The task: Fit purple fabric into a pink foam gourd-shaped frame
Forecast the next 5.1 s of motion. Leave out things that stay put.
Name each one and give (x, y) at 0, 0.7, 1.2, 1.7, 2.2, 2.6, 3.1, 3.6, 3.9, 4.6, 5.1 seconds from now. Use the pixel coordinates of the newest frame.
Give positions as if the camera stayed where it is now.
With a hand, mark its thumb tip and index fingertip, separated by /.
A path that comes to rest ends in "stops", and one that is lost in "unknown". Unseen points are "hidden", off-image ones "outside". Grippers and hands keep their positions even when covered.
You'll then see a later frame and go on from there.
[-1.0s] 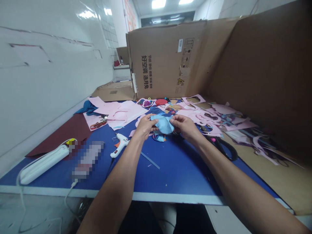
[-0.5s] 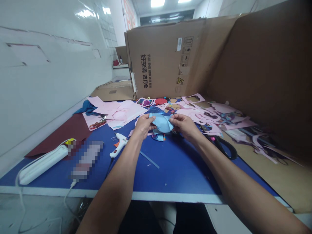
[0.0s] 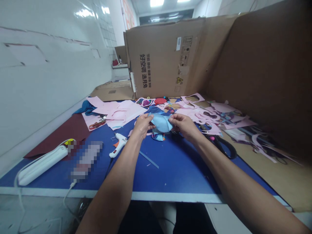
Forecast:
purple patterned fabric piece: (161, 123) (149, 125) (153, 126) (158, 123) (154, 119) (140, 116) (143, 117) (152, 121) (153, 122) (168, 140) (172, 139)
small black scissors: hidden hidden hidden hidden (176, 133) (176, 133) (175, 139) (172, 132) (173, 131) hidden hidden
left hand: (156, 115)/(154, 118) (151, 115)/(147, 116) (153, 109)/(155, 107) (160, 113)/(159, 116) (153, 109)/(152, 111) (132, 108)/(134, 108) (136, 110)/(137, 108) (146, 112)/(147, 112) (149, 112)/(149, 114) (177, 128)/(172, 129) (177, 127)/(172, 128)
right hand: (167, 120)/(170, 120) (167, 116)/(165, 118) (156, 130)/(160, 130) (159, 126)/(163, 127) (166, 121)/(170, 123) (175, 131)/(178, 129) (174, 138)/(175, 135) (172, 136)/(172, 130) (173, 136)/(173, 130) (174, 127)/(173, 131) (175, 125)/(173, 128)

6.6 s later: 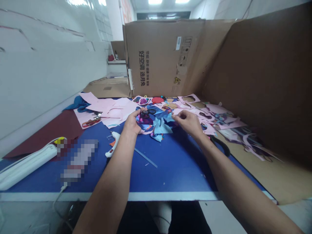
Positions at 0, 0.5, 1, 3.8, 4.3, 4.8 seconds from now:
purple patterned fabric piece: (145, 122) (146, 121) (145, 122) (165, 143) (161, 137) (161, 132)
small black scissors: (148, 114) (149, 113) (149, 114) (171, 135) stops
large blue patterned fabric: (163, 123) (171, 120) (186, 105) (235, 119) stops
pink foam shape with white center: hidden hidden hidden (208, 91) (178, 104) (187, 105)
left hand: (142, 109)/(143, 106) (142, 110)/(144, 107) (142, 111)/(144, 108) (166, 128)/(164, 135) (162, 123)/(158, 129) (164, 119)/(160, 127)
right hand: (172, 116)/(176, 119) (165, 129)/(164, 130) (196, 96)/(199, 97) (221, 93)/(219, 89) (189, 106)/(190, 107) (194, 109)/(198, 110)

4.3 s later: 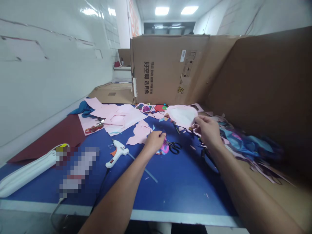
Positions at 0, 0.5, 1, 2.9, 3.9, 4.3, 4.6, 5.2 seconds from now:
purple patterned fabric piece: (164, 148) (165, 144) (165, 143) (169, 145) (175, 156) (177, 159) stops
large blue patterned fabric: (246, 143) (246, 143) (246, 143) (243, 137) (264, 113) (244, 136) stops
pink foam shape with white center: (182, 116) (191, 116) (226, 109) hidden hidden hidden hidden hidden
left hand: (164, 134)/(161, 140) (168, 130)/(162, 138) (168, 131)/(164, 138) (172, 133)/(168, 140) (183, 146)/(179, 152) (184, 148)/(181, 154) stops
right hand: (193, 119)/(194, 119) (198, 121)/(202, 122) (231, 109)/(234, 108) (245, 143)/(243, 136) (271, 94)/(286, 72) (205, 129)/(207, 122) (198, 128)/(200, 130) (184, 132)/(188, 122)

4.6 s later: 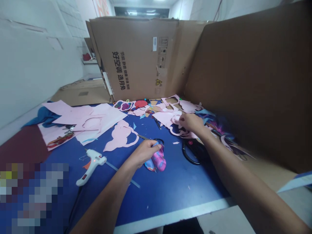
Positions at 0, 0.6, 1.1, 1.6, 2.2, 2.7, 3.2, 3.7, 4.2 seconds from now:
pink foam scrap with holes: (180, 128) (185, 123) (180, 120) (171, 122) (173, 123) (189, 127) (188, 132) stops
pink foam sheet: (164, 118) (164, 118) (164, 118) (164, 118) (164, 118) (164, 118) (169, 111) (176, 115) (180, 103)
left hand: (165, 145)/(162, 153) (164, 145)/(162, 152) (164, 146)/(163, 153) (161, 145)/(164, 146) (150, 135)/(152, 133) (151, 136)/(153, 135) (149, 136)/(153, 135) (153, 140)/(158, 139) (153, 140)/(158, 140)
right hand: (178, 121)/(180, 122) (166, 127)/(168, 116) (179, 114)/(177, 113) (178, 107)/(176, 109) (181, 110)/(177, 110) (185, 118)/(182, 109) (179, 111)/(178, 114) (174, 126)/(174, 115) (189, 110)/(187, 111)

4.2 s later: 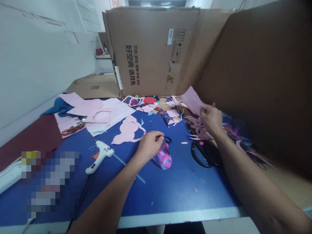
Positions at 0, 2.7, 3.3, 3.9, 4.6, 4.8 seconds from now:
pink gourd-shaped foam piece: (129, 125) (127, 109) (167, 114) (180, 118) (161, 134) (163, 139)
pink foam sheet: (193, 101) (189, 112) stops
right hand: (202, 109)/(198, 111) (129, 106)/(132, 106) (171, 109)/(175, 110) (185, 113)/(185, 116) (163, 125)/(165, 127) (163, 125)/(164, 125)

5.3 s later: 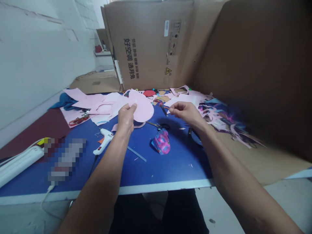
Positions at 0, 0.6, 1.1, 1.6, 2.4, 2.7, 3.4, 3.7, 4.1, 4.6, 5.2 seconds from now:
purple patterned fabric piece: (161, 143) (162, 144) (158, 136) (159, 131) (162, 127) (162, 128) (163, 123) (164, 124) (166, 125) stops
pink gourd-shaped foam piece: (140, 107) (136, 106) (138, 106) (139, 105) (139, 106) (154, 111) (164, 120) (164, 121) stops
left hand: (139, 103)/(138, 104) (132, 103)/(132, 103) (133, 103)/(134, 103) (133, 101)/(134, 101) (132, 98)/(134, 102) (153, 107)/(154, 110) (167, 115)/(164, 116) (167, 118)/(165, 115) (169, 120)/(166, 117) (169, 123)/(166, 119) (168, 123)/(166, 119)
right hand: (167, 112)/(169, 112) (162, 136)/(169, 135) (160, 130)/(165, 128) (157, 124)/(163, 124) (163, 121)/(166, 121) (164, 120)/(166, 119) (162, 111)/(166, 110) (161, 110)/(164, 103) (161, 109)/(166, 111) (165, 105)/(169, 110) (161, 109)/(168, 110)

